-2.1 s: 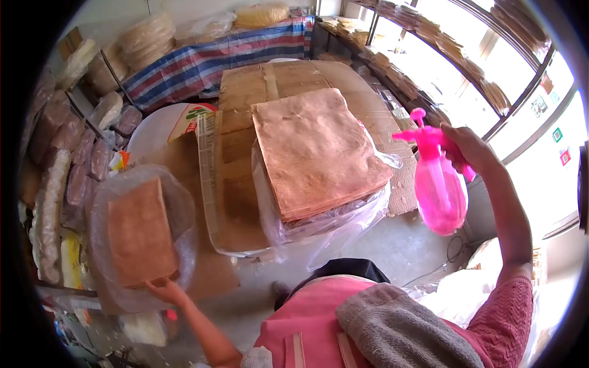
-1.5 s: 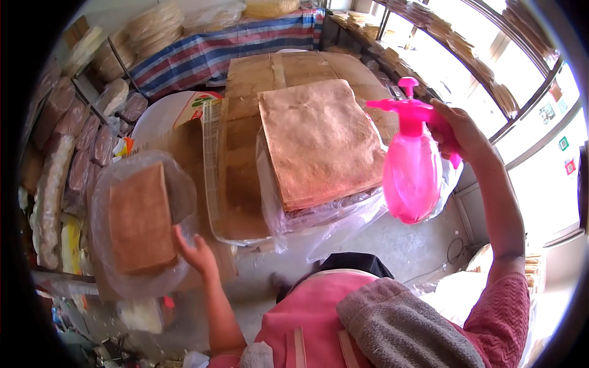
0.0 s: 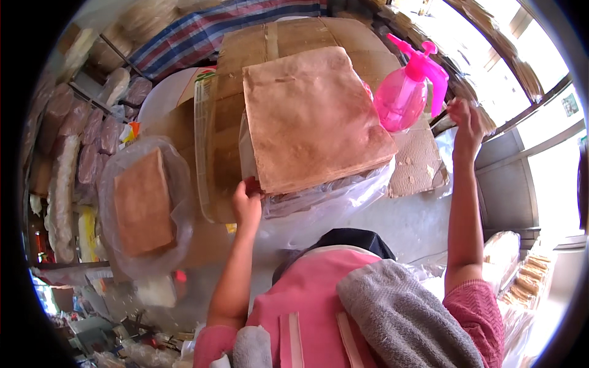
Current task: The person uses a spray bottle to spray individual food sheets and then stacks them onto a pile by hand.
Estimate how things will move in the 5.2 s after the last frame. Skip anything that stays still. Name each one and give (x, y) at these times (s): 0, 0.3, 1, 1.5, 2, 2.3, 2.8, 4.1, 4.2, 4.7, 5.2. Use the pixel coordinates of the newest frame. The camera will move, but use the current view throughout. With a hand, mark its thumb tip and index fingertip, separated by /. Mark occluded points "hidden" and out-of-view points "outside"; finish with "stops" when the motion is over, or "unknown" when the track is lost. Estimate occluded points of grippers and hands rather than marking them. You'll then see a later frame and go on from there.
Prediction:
pink spray bottle: (406, 91) (406, 91) (406, 91) (406, 91) (406, 91) (406, 91) (406, 91) (406, 91) (406, 91) (408, 92) (420, 144)
brown food sheet: (315, 117) (315, 117) (315, 117) (316, 119) (310, 119) (305, 125) (309, 127) (313, 124) (316, 120) (198, 33) (149, 85)
left hand: (257, 190)/(254, 178) (262, 191)/(264, 181) (261, 185)/(263, 185) (269, 162)/(272, 164) (247, 152)/(255, 149) (252, 177)/(258, 176) (314, 190)/(304, 150) (301, 169)/(311, 153) (304, 160)/(308, 150) (129, 76)/(132, 85) (93, 151)/(96, 140)
right hand: (465, 102)/(457, 101) (350, 193)/(345, 187) (381, 165)/(375, 164) (383, 163)/(380, 164) (378, 179)/(370, 170) (376, 186)/(366, 176) (390, 205)/(382, 195) (446, 165)/(445, 152) (456, 125)/(467, 113) (431, 70)/(431, 86) (537, 95)/(512, 140)

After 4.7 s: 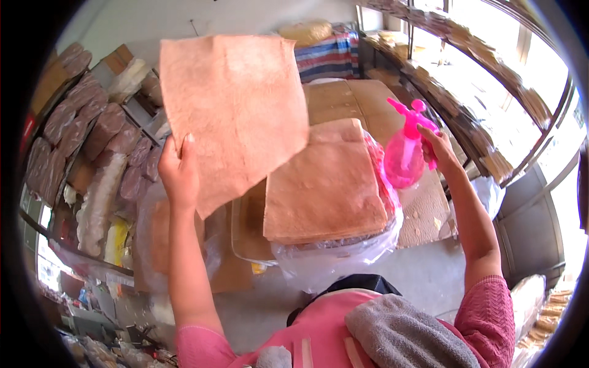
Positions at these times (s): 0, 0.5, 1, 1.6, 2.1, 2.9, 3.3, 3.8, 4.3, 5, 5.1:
pink spray bottle: (408, 150) (381, 193) (323, 222) (250, 239) (195, 241) (313, 258) (361, 261) (358, 192) (416, 230) (408, 246) (411, 250)
brown food sheet: (234, 112) (202, 142) (154, 161) (148, 182) (141, 203) (179, 234) stops
left hand: (189, 137)/(190, 141) (157, 176)/(160, 170) (113, 201)/(116, 190) (119, 215)/(122, 210) (122, 231)/(124, 226) (173, 261)/(168, 268) (168, 259)/(156, 269) (189, 251)/(180, 248) (270, 225)/(264, 230) (319, 232)/(312, 206) (320, 233)/(315, 205)
right hand: (422, 126)/(425, 141) (476, 124)/(448, 175) (363, 198)/(349, 226) (269, 212)/(262, 250) (175, 213)/(190, 237) (368, 238)/(343, 265) (418, 211)/(395, 235) (354, 128)/(366, 157) (423, 161)/(427, 197) (435, 202)/(430, 231) (444, 210)/(436, 238)

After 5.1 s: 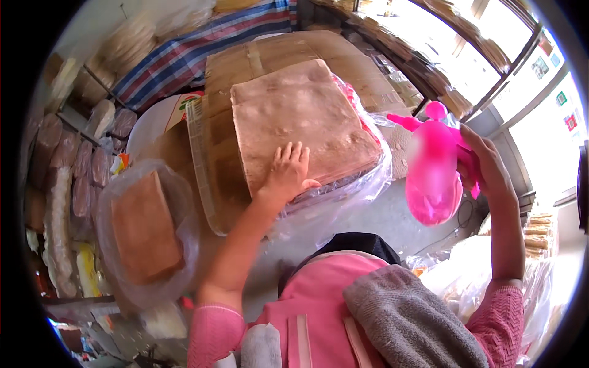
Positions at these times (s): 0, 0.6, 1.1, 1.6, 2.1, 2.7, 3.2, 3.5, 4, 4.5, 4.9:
pink spray bottle: (433, 170) (445, 198) (438, 202) (435, 188) (422, 128) (331, 187) (281, 157) (271, 197) (320, 190) (380, 201) (384, 173)
brown food sheet: (301, 124) (303, 125) (301, 124) (208, 24) (174, 59) (155, 92) (151, 128) (121, 145) (131, 212) (147, 225) (147, 223)
left hand: (317, 177)/(306, 147) (325, 176)/(320, 149) (320, 163)/(320, 144) (160, 33)/(159, 37) (87, 125)/(91, 111) (82, 152)/(86, 142) (97, 194)/(98, 183) (79, 229)/(78, 218) (125, 256)/(124, 256) (143, 262)/(136, 277) (147, 263)/(137, 276)
right hand: (466, 124)/(459, 153) (483, 171)/(468, 191) (472, 177)/(456, 196) (486, 164)/(462, 187) (497, 109)/(475, 130) (452, 137)/(413, 176) (442, 73)/(395, 129) (313, 130)/(314, 172) (437, 121)/(399, 165) (476, 148)/(448, 178) (426, 89)/(421, 130)

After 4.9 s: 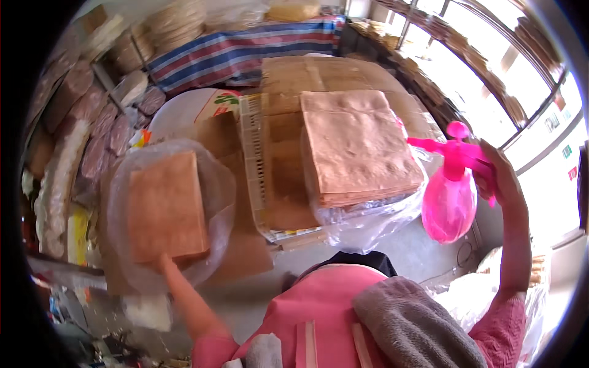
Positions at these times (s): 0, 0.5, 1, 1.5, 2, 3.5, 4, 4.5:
pink spray bottle: (451, 190) (445, 143) (472, 194) (457, 164) (422, 129) (469, 237) (469, 240) (470, 229)
brown food sheet: (357, 144) (357, 144) (357, 144) (357, 144) (357, 144) (365, 144) (362, 143) (354, 52)
left hand: (159, 247)/(142, 259) (179, 235)/(162, 230) (189, 245)/(173, 239) (193, 254)/(177, 250) (263, 200)/(252, 182) (377, 190)/(376, 165) (378, 183)/(386, 163) (363, 56)/(353, 55)
right hand: (487, 139)/(479, 164) (467, 95)/(464, 116) (477, 144)/(479, 166) (468, 111)/(470, 136) (437, 71)/(439, 93) (492, 229)/(478, 238) (489, 235)/(474, 241) (499, 219)/(485, 229)

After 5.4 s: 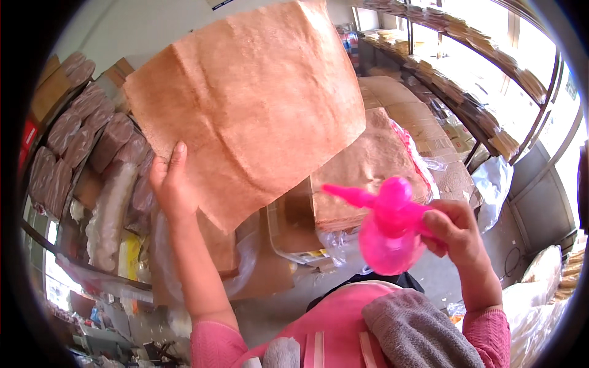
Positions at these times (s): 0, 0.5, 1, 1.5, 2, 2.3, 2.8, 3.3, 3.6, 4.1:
pink spray bottle: (393, 230) (345, 239) (327, 212) (364, 231) (416, 242) (415, 213) (434, 154) (437, 204) (426, 196) (468, 237)
brown food sheet: (248, 109) (231, 134) (207, 159) (185, 217) (209, 230) (209, 234) (207, 231) stops
left hand: (183, 143)/(182, 131) (175, 171)/(172, 159) (152, 208)/(150, 196) (172, 254)/(173, 255) (196, 259)/(180, 274) (198, 265)/(184, 268) (215, 271)/(200, 270) (231, 262)/(214, 254) (288, 223)/(279, 206) (377, 211)/(373, 182)
right hand: (428, 211)/(425, 230) (391, 205)/(378, 226) (384, 174)/(374, 200) (446, 184)/(416, 213) (483, 191)/(462, 217) (435, 155)/(436, 183) (448, 91)/(451, 116) (441, 148)/(448, 175) (452, 138)/(452, 165) (505, 208)/(491, 228)

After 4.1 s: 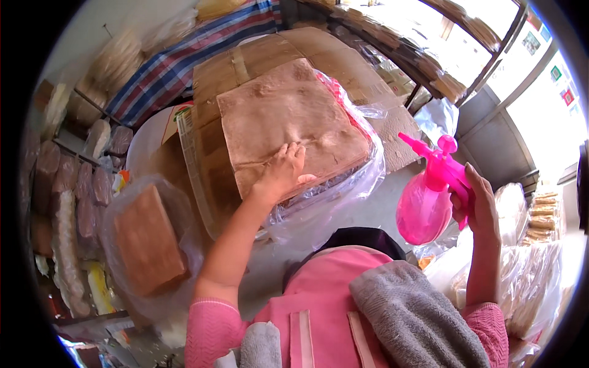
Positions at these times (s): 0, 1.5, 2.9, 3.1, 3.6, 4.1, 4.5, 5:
pink spray bottle: (428, 198) (429, 220) (434, 216) (434, 216) (435, 217) (433, 213) (421, 162) (368, 204)
brown food sheet: (289, 125) (290, 126) (292, 127) (291, 127) (289, 129) (239, 50) (181, 87) (144, 110)
left hand: (312, 177)/(301, 145) (314, 172)/(308, 144) (318, 172)/(318, 140) (318, 171)/(318, 140) (320, 167)/(323, 139) (219, 64)/(215, 69) (114, 131)/(113, 122) (69, 186)/(67, 166)
right hand: (472, 163)/(455, 185) (463, 215)/(441, 220) (465, 214)/(446, 222) (463, 214)/(445, 222) (464, 215)/(447, 222) (475, 196)/(455, 213) (515, 144)/(485, 150) (414, 178)/(403, 200)

